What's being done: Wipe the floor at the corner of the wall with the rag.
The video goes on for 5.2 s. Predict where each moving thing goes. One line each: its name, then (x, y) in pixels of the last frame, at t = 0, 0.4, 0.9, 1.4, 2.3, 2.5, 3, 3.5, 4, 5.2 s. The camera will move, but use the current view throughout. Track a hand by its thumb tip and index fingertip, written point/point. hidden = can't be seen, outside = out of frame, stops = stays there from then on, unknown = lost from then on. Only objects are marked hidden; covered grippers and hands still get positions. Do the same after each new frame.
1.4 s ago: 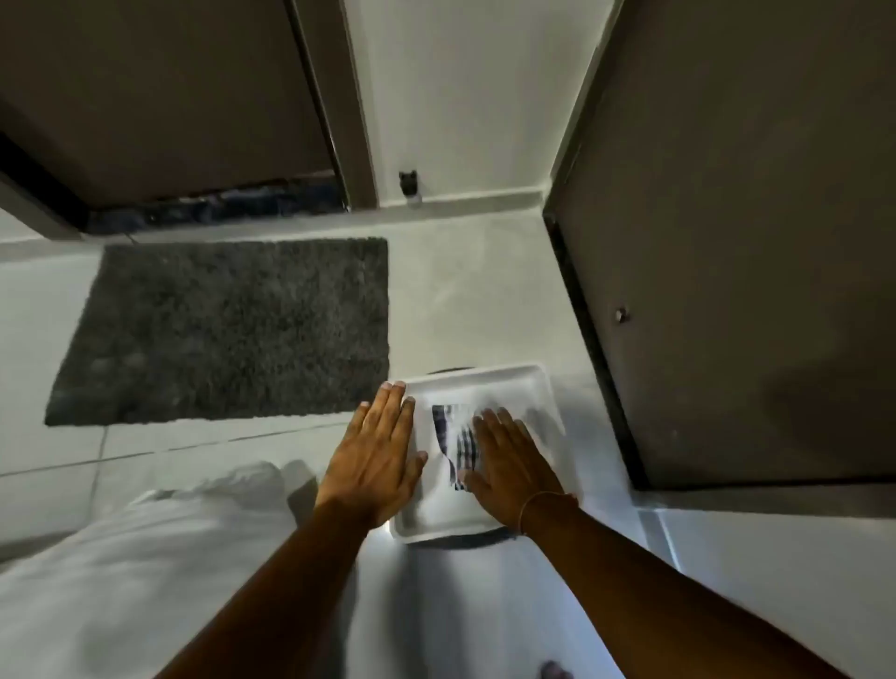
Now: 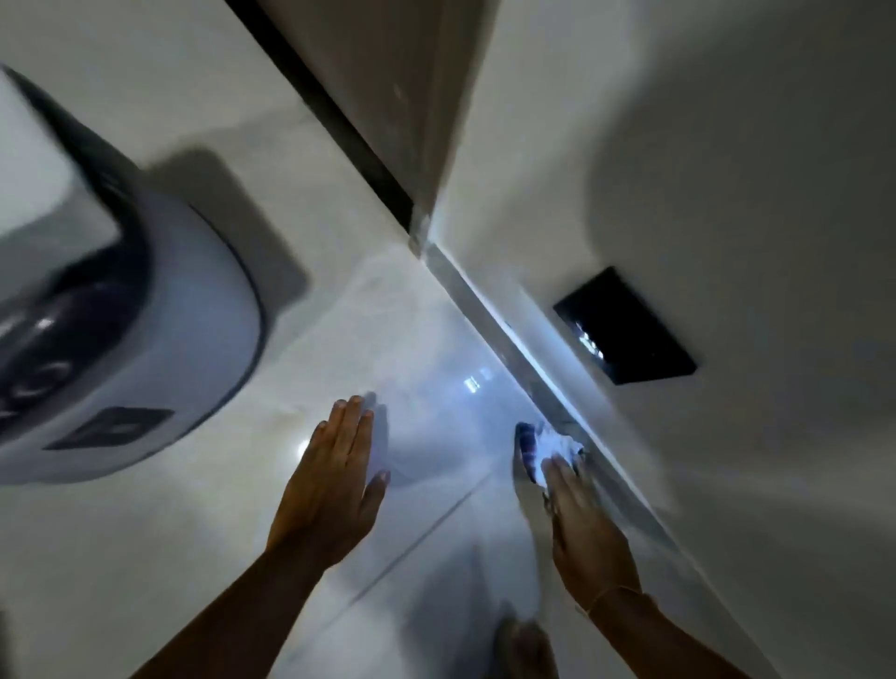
blue and white checked rag: (549, 451) (519, 400) (506, 383) (496, 372) (499, 375) (416, 280) (571, 470) (553, 454) (547, 448) (544, 442)
left hand: (386, 468)/(368, 410) (385, 449)/(359, 397) (392, 430)/(356, 378) (396, 430)/(355, 377) (394, 421)/(354, 371) (391, 422)/(353, 372) (417, 438)/(378, 382) (420, 440)/(377, 381) (438, 462)/(383, 387) (447, 474)/(401, 402)
right hand: (568, 512)/(545, 466) (496, 437)/(511, 397) (497, 428)/(498, 383) (483, 413)/(488, 370) (492, 419)/(493, 372) (426, 314)/(415, 267) (561, 515)/(565, 471) (557, 499)/(548, 452) (551, 489)/(547, 441) (551, 489)/(534, 437)

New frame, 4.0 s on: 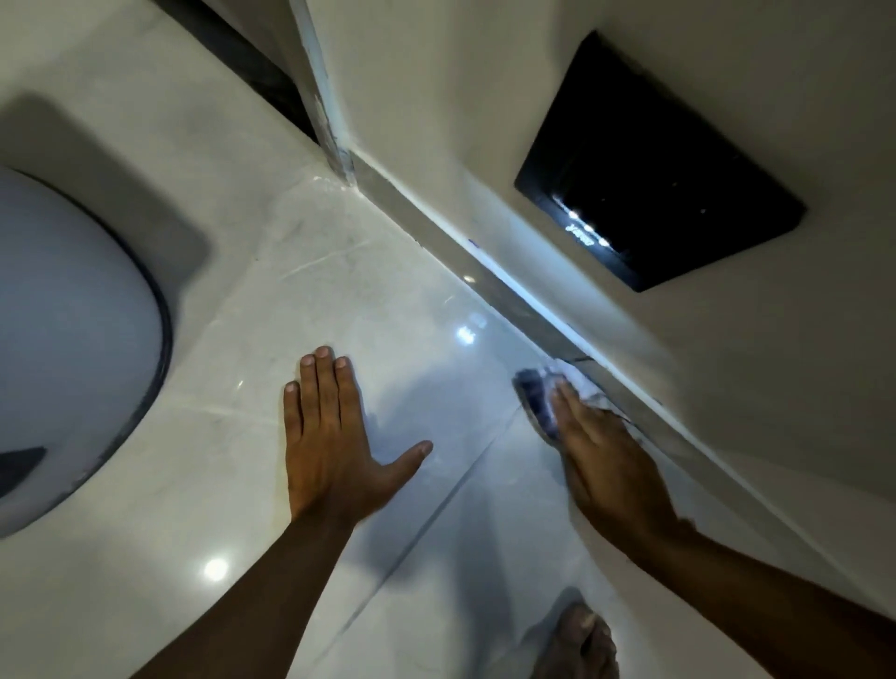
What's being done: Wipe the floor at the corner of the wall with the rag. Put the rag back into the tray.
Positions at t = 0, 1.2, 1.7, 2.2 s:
blue and white checked rag: (560, 398) (556, 391) (302, 166) hidden
left hand: (424, 441)/(337, 361) (434, 455)/(360, 376) outside unknown
right hand: (574, 447)/(559, 389) (573, 447)/(541, 386) (351, 288)/(308, 133) unknown

